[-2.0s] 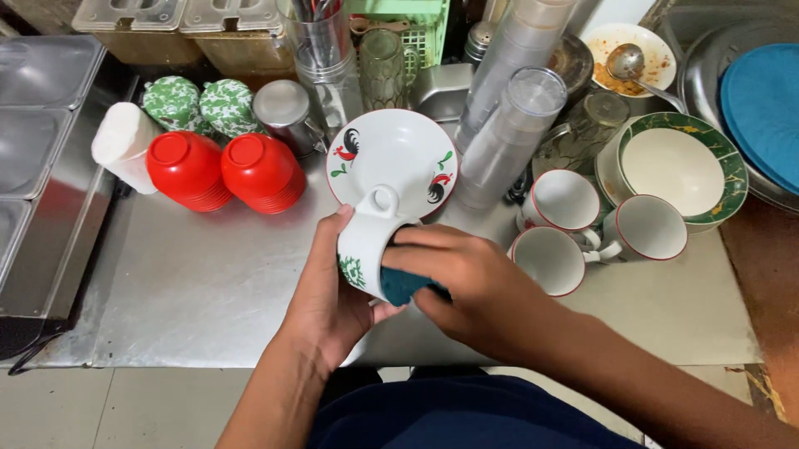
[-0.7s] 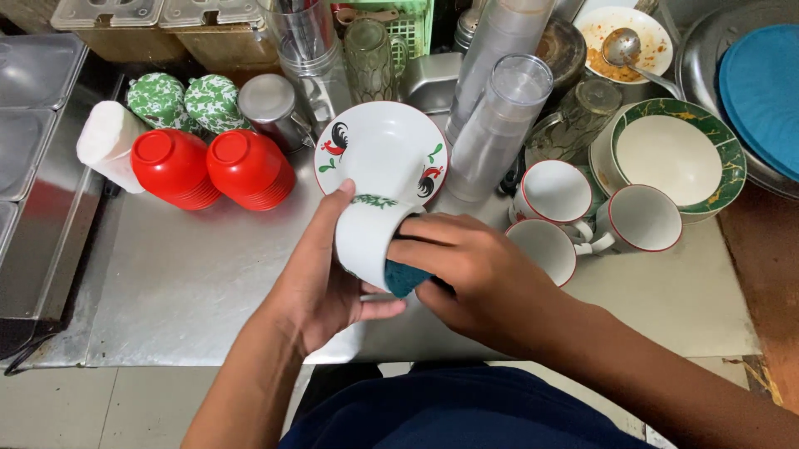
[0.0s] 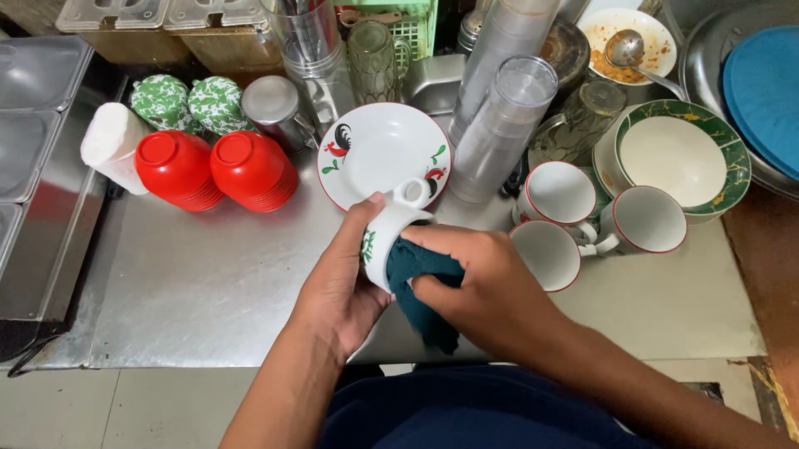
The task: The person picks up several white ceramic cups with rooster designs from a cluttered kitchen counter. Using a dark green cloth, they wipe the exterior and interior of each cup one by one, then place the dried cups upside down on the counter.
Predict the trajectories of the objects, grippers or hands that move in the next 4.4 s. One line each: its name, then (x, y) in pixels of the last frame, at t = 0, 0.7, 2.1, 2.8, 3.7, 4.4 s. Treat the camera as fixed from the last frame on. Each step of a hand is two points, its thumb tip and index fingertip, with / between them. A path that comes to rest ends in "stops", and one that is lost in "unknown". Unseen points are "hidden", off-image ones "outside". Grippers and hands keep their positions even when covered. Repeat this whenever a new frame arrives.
white cup with green pattern: (390, 239) (380, 250) hidden (404, 260) (388, 267) (407, 223)
dark green cloth: (422, 281) (441, 237) (392, 259) (450, 229) (434, 236) (450, 282)
left hand: (370, 195)/(399, 202) (357, 197)/(386, 202) (355, 219)/(390, 218) (392, 223)/(426, 215) (364, 213)/(413, 204) (344, 184)/(411, 190)
right hand: (421, 277)/(406, 238) (427, 242)/(427, 183) (386, 300)/(379, 201) (418, 237)/(428, 168) (407, 267)/(419, 177) (464, 193)/(413, 206)

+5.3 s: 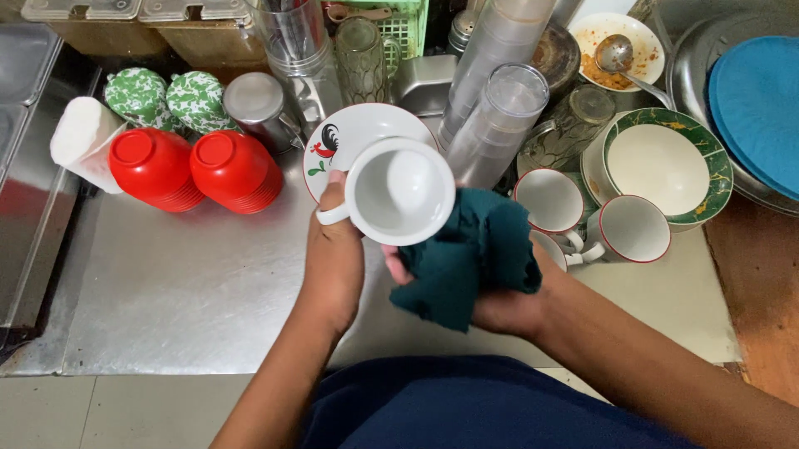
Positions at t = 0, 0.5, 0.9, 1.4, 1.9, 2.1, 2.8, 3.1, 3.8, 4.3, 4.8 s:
white cup with green pattern: (398, 192) (424, 182) (420, 157) (419, 185) (400, 191) (433, 197) (415, 185) (402, 191) (404, 191) (397, 250) (415, 241)
dark green cloth: (464, 256) (477, 246) (468, 239) (477, 245) (473, 255) (472, 262) (475, 263) (473, 262) (471, 255) (450, 255) (468, 240)
left hand: (332, 164)/(391, 187) (353, 165)/(399, 170) (354, 148)/(387, 153) (377, 174)/(388, 145) (357, 173)/(373, 145) (372, 176)/(389, 153) (358, 176)/(372, 149) (346, 184)/(362, 161) (356, 188)/(384, 186) (357, 180)/(388, 216) (372, 220)/(384, 210)
right hand: (447, 200)/(407, 204) (457, 197)/(416, 200) (441, 204)/(400, 209) (450, 213)/(406, 222) (431, 235)/(392, 256) (432, 227)/(401, 236) (437, 230)/(397, 247) (438, 234)/(402, 244) (443, 209)/(399, 225) (432, 212)/(399, 208) (448, 232)/(423, 195)

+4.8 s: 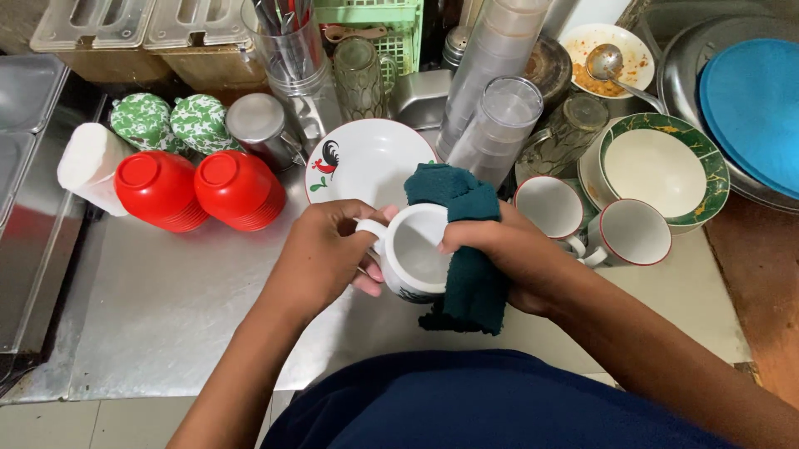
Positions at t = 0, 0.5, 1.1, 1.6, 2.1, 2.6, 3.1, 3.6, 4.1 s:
white cup with green pattern: (416, 252) (431, 227) (385, 205) (402, 259) (404, 269) (411, 306) (370, 305) (318, 321) (279, 251)
dark green cloth: (467, 249) (480, 242) (444, 203) (447, 254) (466, 243) (466, 246) (443, 270) (379, 280) (355, 289)
left hand: (374, 233)/(386, 223) (372, 212)/(368, 210) (420, 186)/(385, 183) (398, 183)/(415, 218) (390, 237)/(394, 209) (404, 274)/(401, 241) (359, 282)/(388, 278) (321, 294)/(348, 282) (244, 214)/(307, 219)
right hand: (447, 242)/(423, 208) (464, 223)/(435, 208) (419, 211)/(442, 149) (424, 205)/(413, 184) (433, 204)/(414, 199) (435, 244)/(415, 218) (421, 262)/(411, 226) (341, 282)/(355, 238) (351, 223)/(343, 235)

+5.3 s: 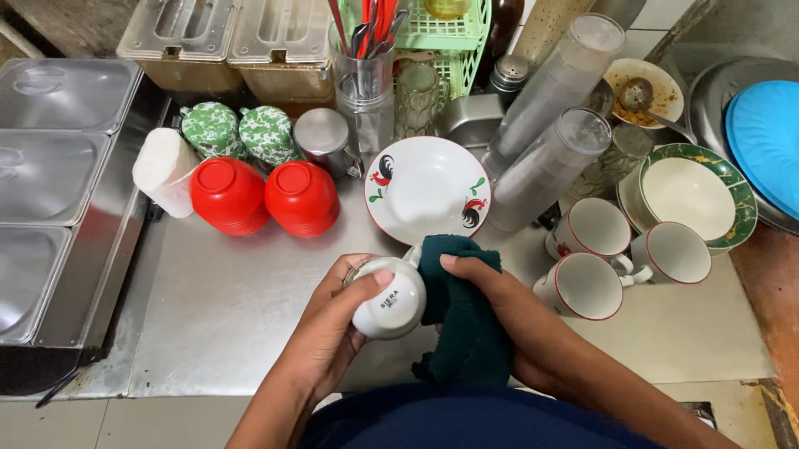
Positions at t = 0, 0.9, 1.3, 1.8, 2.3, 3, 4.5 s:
white cup with green pattern: (387, 297) (221, 295) (221, 277) (207, 268) (176, 223) (189, 219) (189, 219)
dark green cloth: (464, 312) (425, 280) (421, 267) (420, 268) (428, 268) (548, 296) (588, 210)
white red-rimmed rooster mug: (582, 286) (582, 286) (582, 286) (582, 286) (582, 286) (582, 286) (420, 257)
left hand: (381, 266)/(386, 262) (207, 282)/(214, 296) (204, 267)/(207, 281) (237, 273)/(188, 252) (192, 227)/(144, 218) (464, 252)/(474, 247) (445, 254)/(435, 220)
right hand: (444, 251)/(424, 267) (417, 230)/(402, 253) (413, 219)/(399, 244) (412, 223)/(400, 246) (422, 222)/(406, 247) (551, 239)/(524, 251) (648, 150)/(560, 155)

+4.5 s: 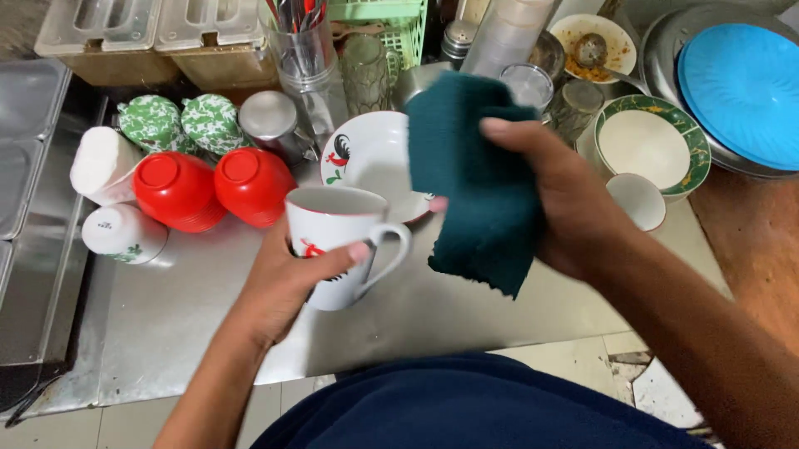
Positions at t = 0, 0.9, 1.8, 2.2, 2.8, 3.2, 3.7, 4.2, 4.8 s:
dark green cloth: (474, 181) (357, 219) (385, 239) (349, 269) (371, 191) (340, 169) (355, 198) (339, 199) (352, 191)
white red-rimmed rooster mug: (337, 243) (305, 238) (314, 230) (300, 257) (316, 220) (310, 212) (317, 219) (307, 220) (278, 240)
left hand: (348, 237)/(349, 205) (331, 290)/(328, 210) (343, 276)/(335, 201) (303, 298)/(332, 240) (326, 260)/(330, 195) (328, 249)/(333, 181) (320, 268)/(326, 198) (319, 262)/(317, 206) (303, 254)/(296, 217)
right hand: (510, 115)/(450, 128) (348, 233)/(341, 213) (362, 219)/(353, 223) (351, 266)/(318, 224) (355, 220)/(358, 228) (335, 208)/(320, 189) (328, 205)/(340, 219) (331, 233)/(308, 198) (373, 156)/(362, 177)

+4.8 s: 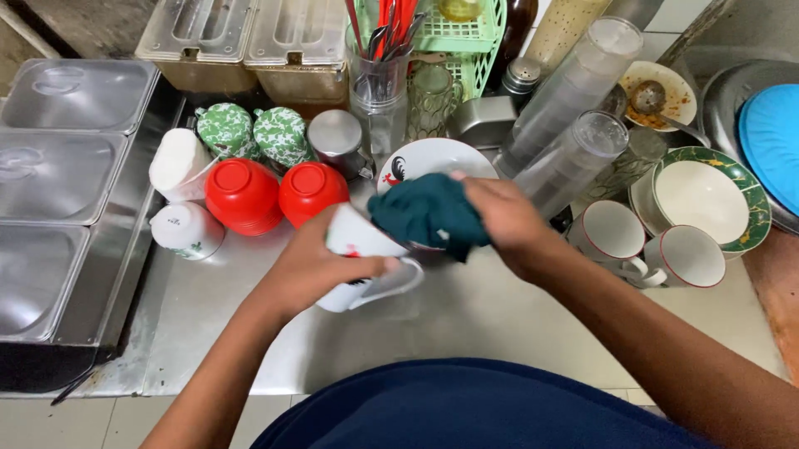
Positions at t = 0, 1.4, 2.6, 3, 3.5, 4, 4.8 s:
dark green cloth: (427, 215) (367, 245) (385, 233) (382, 248) (410, 232) (407, 224) (372, 252)
white red-rimmed rooster mug: (360, 258) (330, 254) (369, 281) (355, 281) (372, 271) (393, 289) (360, 300)
left hand: (389, 277)/(375, 236) (296, 195)/(377, 195) (338, 214)/(392, 219) (346, 224)/(374, 214) (338, 224)/(379, 225) (352, 230)/(345, 227) (353, 222)/(391, 217)
right hand: (452, 183)/(437, 201) (362, 286)/(355, 202) (378, 248)/(395, 182) (380, 262)/(390, 193) (397, 254)/(413, 185) (393, 233)/(408, 182) (361, 311)/(356, 231)

